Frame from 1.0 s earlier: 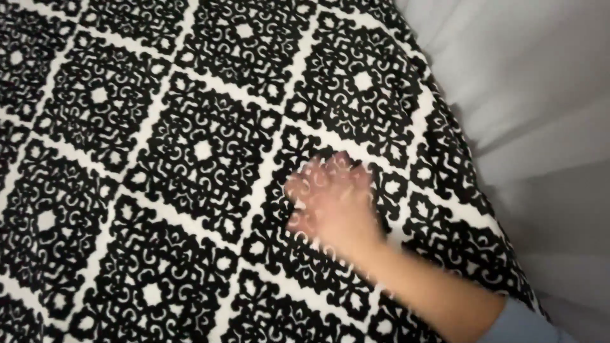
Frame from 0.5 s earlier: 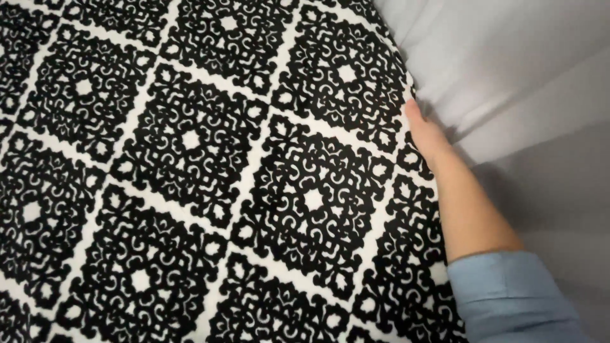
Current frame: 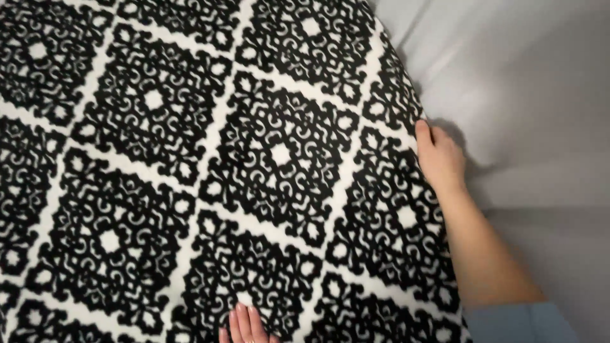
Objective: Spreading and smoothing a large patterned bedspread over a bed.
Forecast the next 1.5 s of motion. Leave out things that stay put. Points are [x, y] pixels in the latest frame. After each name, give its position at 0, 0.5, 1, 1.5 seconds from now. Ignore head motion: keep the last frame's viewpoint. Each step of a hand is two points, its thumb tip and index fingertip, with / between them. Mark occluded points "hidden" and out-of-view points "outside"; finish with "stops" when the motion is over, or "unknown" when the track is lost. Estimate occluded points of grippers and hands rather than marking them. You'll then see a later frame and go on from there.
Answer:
right hand: [421, 122]/[423, 143] [417, 139]/[421, 147] [446, 147]/[442, 150] [306, 239]/[308, 204]

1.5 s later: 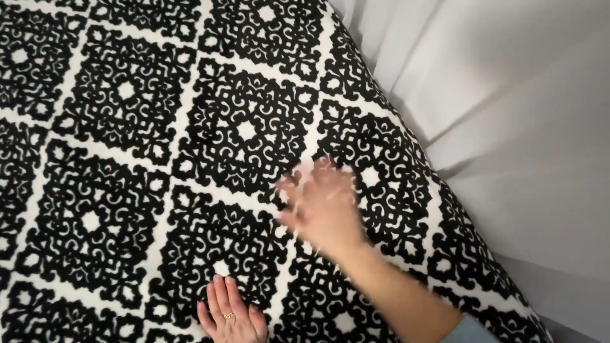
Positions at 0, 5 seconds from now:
black and white patterned bedspread: [127, 91] [173, 6]
left hand: [252, 305]/[228, 276] [277, 262]/[282, 231]
right hand: [282, 210]/[283, 178] [374, 90]/[376, 83]

